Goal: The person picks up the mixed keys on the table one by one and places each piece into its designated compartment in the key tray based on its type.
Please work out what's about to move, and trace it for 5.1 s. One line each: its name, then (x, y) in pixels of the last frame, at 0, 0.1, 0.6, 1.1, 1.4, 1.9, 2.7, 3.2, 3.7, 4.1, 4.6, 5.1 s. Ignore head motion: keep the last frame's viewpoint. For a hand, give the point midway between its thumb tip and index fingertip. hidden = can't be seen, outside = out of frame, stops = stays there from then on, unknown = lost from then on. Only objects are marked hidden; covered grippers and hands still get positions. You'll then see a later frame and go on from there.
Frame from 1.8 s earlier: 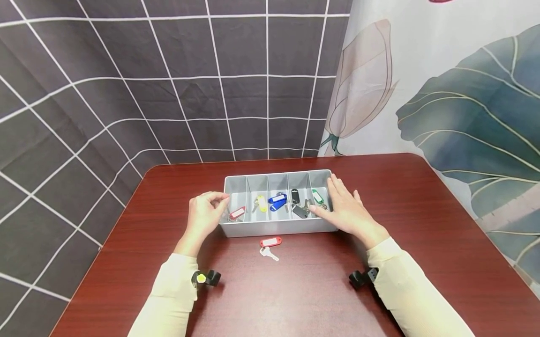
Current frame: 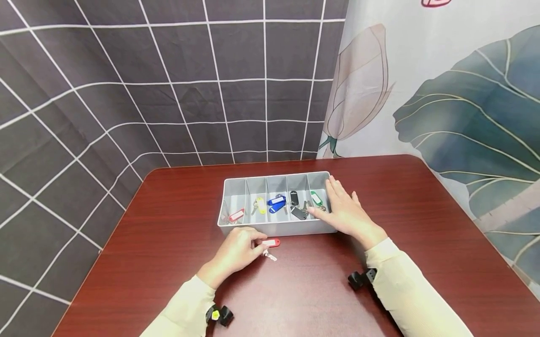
key with red tag: (271, 245) (271, 245) (270, 246) (270, 251) (270, 254) (269, 255) (269, 250) (269, 246) (264, 231) (245, 213) (236, 199) (234, 193)
left hand: (272, 244) (272, 245) (268, 252) (269, 253) (267, 256) (267, 259) (268, 255) (271, 251) (265, 235) (245, 217) (235, 200) (233, 192)

